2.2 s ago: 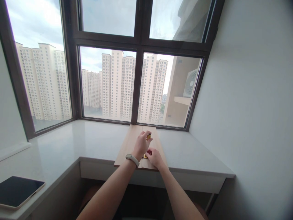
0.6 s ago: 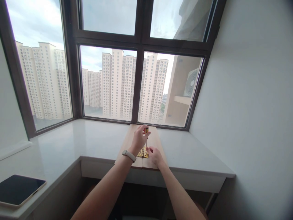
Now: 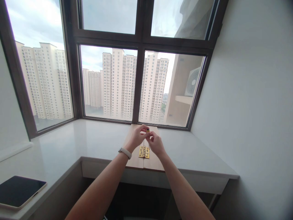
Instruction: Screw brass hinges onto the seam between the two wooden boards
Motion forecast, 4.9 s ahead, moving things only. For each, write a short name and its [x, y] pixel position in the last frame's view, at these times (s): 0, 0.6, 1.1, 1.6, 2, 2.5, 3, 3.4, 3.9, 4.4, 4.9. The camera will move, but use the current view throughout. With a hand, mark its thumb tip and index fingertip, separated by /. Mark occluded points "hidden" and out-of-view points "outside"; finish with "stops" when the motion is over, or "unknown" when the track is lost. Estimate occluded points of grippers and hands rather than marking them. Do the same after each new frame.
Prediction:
yellow and black screwdriver: [147, 134] [154, 143] [154, 143] [153, 144] [152, 143] [151, 143] [148, 142] [147, 142] [144, 139] stops
small metal screw: hidden [139, 142] [139, 143] [141, 151] stops
left hand: [150, 132]/[149, 130] [138, 143]/[140, 143] [137, 141]/[139, 142] [141, 151]/[142, 153] stops
right hand: [146, 136]/[147, 136] [152, 143]/[152, 144] [152, 143]/[153, 144] [151, 144]/[151, 145] [149, 145]/[150, 145] [147, 144]/[148, 144] [145, 143]/[147, 143] [145, 142]/[146, 141] [142, 140]/[144, 138] [142, 134]/[140, 133] [141, 135]/[140, 135]

